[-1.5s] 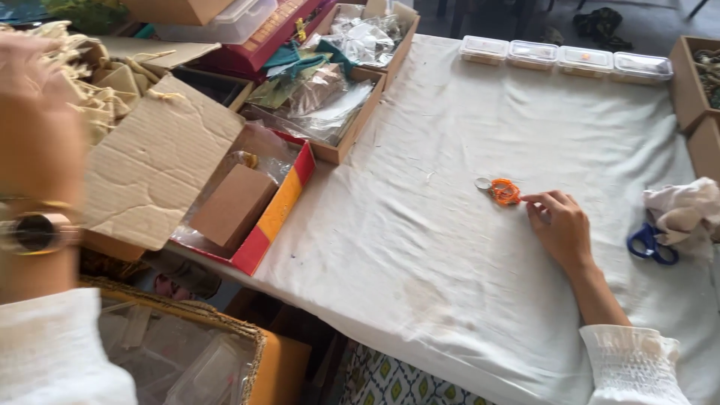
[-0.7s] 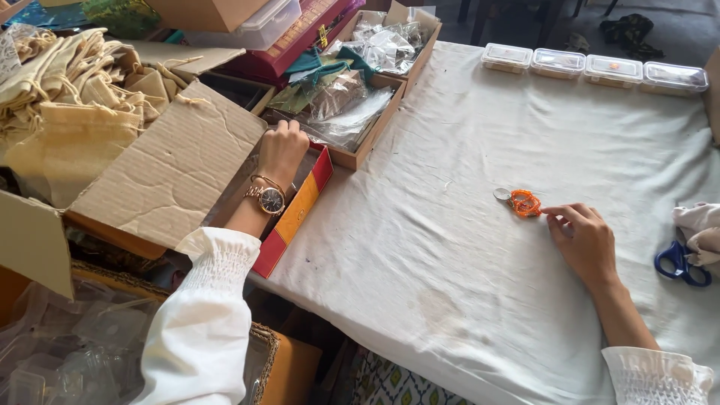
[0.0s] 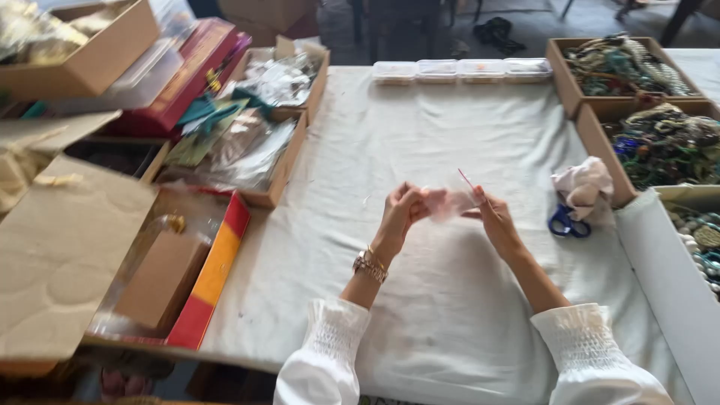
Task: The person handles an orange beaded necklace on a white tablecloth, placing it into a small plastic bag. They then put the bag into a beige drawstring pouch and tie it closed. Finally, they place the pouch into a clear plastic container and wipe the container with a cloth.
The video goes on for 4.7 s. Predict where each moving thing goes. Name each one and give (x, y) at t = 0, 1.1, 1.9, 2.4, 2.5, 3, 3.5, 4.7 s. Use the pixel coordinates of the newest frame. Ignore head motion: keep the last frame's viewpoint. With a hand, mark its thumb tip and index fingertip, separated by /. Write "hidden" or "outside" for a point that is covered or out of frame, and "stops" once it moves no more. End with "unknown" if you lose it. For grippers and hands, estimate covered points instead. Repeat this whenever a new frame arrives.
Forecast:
orange beaded necklace: (434, 197) (434, 197) (434, 197) (434, 197) (434, 197) (434, 197) (450, 209) (458, 209)
small clear zip bag: (447, 199) (443, 207) (444, 209) (446, 209) (446, 209) (429, 195) (417, 190) (426, 207)
left hand: (424, 191)/(422, 195) (451, 230)/(444, 184) (455, 229)/(445, 190) (454, 230)/(447, 191) (456, 230)/(448, 191) (442, 210)/(432, 178) (432, 202)/(418, 163) (437, 223)/(432, 173)
right hand: (477, 192)/(461, 193) (456, 208)/(454, 205) (459, 205)/(450, 205) (458, 205)/(454, 206) (460, 203)/(455, 205) (467, 195)/(464, 193) (443, 222)/(439, 201) (465, 204)/(463, 197)

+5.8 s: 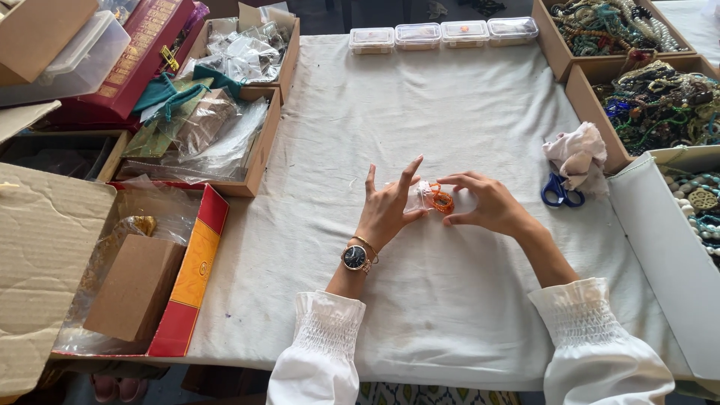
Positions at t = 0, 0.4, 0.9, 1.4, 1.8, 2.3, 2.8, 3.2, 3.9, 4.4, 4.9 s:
orange beaded necklace: (440, 200) (427, 204) (422, 202) (397, 161) (425, 190) (440, 187) (445, 194) (438, 192) (440, 194) (431, 191) (430, 189)
small clear zip bag: (420, 196) (421, 197) (420, 196) (397, 163) (427, 186) (440, 184) (444, 191) (439, 186) (441, 187) (431, 185) (434, 186)
left hand: (429, 216)/(417, 157) (432, 217)/(416, 157) (431, 217)/(417, 158) (417, 174)/(366, 137) (445, 199)/(412, 154) (424, 184)/(428, 182) (442, 194)/(437, 178) (430, 184)/(429, 177) (431, 193)/(431, 186) (423, 192)/(414, 175) (419, 194)/(416, 174)
right hand: (444, 220)/(438, 186) (441, 208)/(432, 198) (441, 199)/(437, 189) (473, 167)/(470, 159) (436, 195)/(432, 171) (460, 175)/(451, 165) (454, 182)/(451, 173) (453, 185)/(452, 182) (459, 179)/(455, 179) (454, 189)/(447, 177) (450, 193)/(458, 166)

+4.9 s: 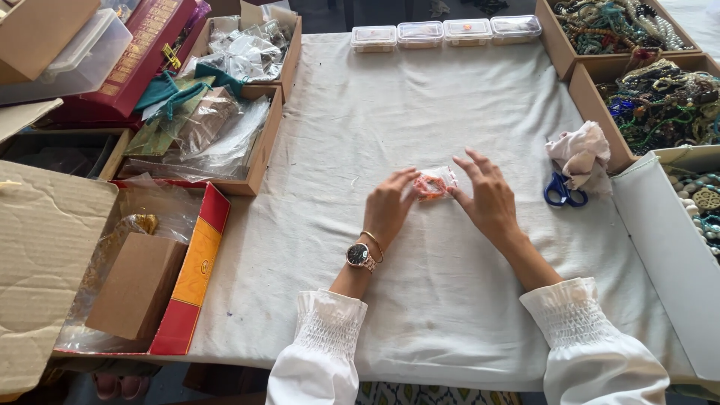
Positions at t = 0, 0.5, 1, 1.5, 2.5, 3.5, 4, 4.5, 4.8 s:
orange beaded necklace: (430, 187) (432, 183) (434, 180) (432, 184) (401, 185) (348, 170) stops
small clear zip bag: (433, 183) (431, 180) (437, 179) (436, 181) (406, 181) (350, 167) stops
left hand: (419, 191)/(416, 172) (429, 205)/(427, 178) (418, 176)/(416, 171) (416, 176)/(417, 174) (404, 188)/(386, 159) (485, 275)/(457, 210) (485, 377)/(490, 338) outside outside
right hand: (449, 190)/(457, 164) (431, 215)/(437, 170) (451, 180)/(444, 178) (455, 177)/(451, 177) (458, 174)/(459, 159) (454, 177)/(452, 167) (450, 180)/(446, 173) (425, 203)/(422, 194) (425, 202)/(422, 194)

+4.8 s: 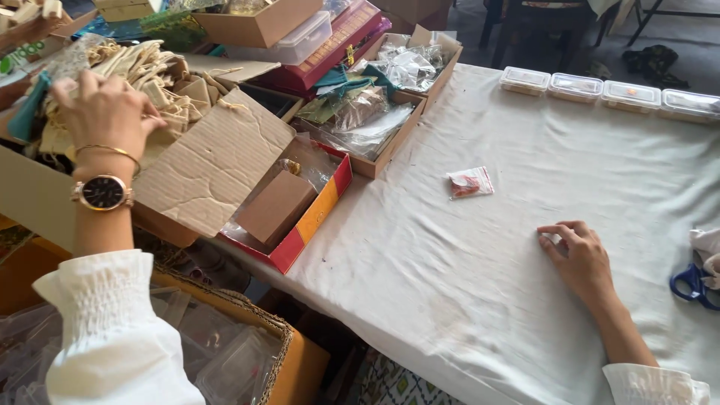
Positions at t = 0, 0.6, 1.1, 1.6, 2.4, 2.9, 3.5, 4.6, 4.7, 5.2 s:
beige drawstring pouch: hidden (571, 171) (577, 222) (545, 215) (547, 220) (571, 228) (553, 222) (539, 203) (536, 202) (508, 188)
left hand: (160, 123)/(135, 107) (564, 181)/(555, 168) (532, 203)/(529, 198) (544, 218)/(534, 206) (560, 229)/(556, 206) (575, 264)/(584, 191) (534, 252)/(532, 187) (543, 204)/(528, 188) (539, 200)/(527, 192) (507, 182)/(512, 184)
right hand: (543, 239)/(541, 231) (575, 225)/(555, 220) (610, 219)/(601, 217) (588, 223)/(586, 220) (567, 234)/(567, 225) (601, 226)/(597, 218) (591, 232)/(601, 219) (591, 221)/(559, 205) (594, 220)/(551, 206) (591, 230)/(544, 214)

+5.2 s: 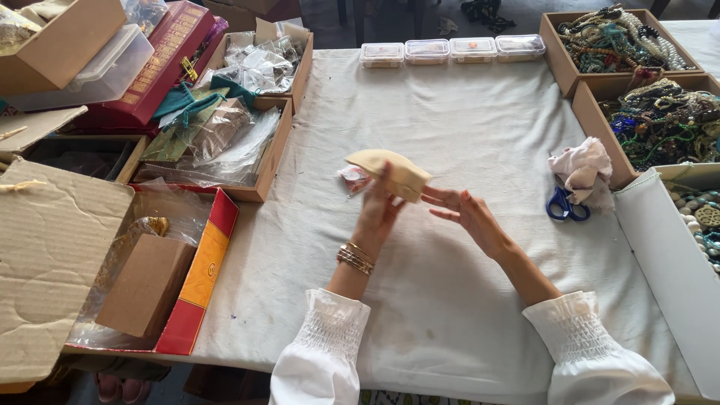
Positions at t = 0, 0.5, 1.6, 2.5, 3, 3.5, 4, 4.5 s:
orange beaded necklace: (357, 182) (357, 182) (427, 212) (433, 197) (428, 202) (402, 200) (426, 207) (440, 191)
small clear zip bag: (356, 179) (356, 179) (433, 211) (439, 192) (439, 198) (419, 201) (431, 207) (444, 189)
beige drawstring pouch: (389, 172) (326, 158) (368, 174) (383, 183) (395, 187) (395, 188) (405, 195) (423, 187)
left hand: (385, 168)/(392, 166) (319, 151)/(326, 145) (345, 161)/(373, 156) (354, 171)/(392, 166) (371, 175)/(413, 173) (361, 179)/(410, 172) (377, 182)/(422, 182) (425, 199)/(406, 164)
right hand: (465, 192)/(426, 188) (464, 188)/(432, 188) (435, 231)/(438, 192) (450, 197)/(450, 191) (439, 201)/(443, 194) (451, 195)/(453, 176) (438, 208)/(435, 189) (458, 184)/(459, 172)

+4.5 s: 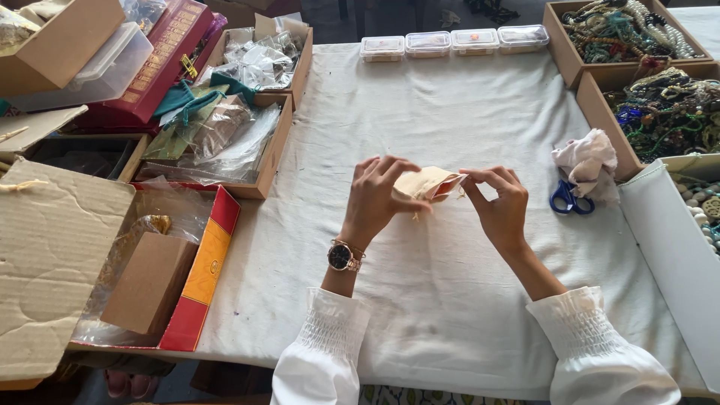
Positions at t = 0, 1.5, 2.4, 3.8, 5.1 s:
beige drawstring pouch: (425, 185) (441, 179) (431, 180) (428, 186) (409, 176)
left hand: (428, 197)/(408, 161) (418, 180)/(412, 174) (412, 173)/(411, 166) (411, 170)/(410, 163) (394, 165)/(396, 164)
right hand: (461, 182)/(462, 169) (474, 170)/(477, 158) (468, 181)/(473, 157) (451, 191)/(457, 180) (465, 176)/(473, 155)

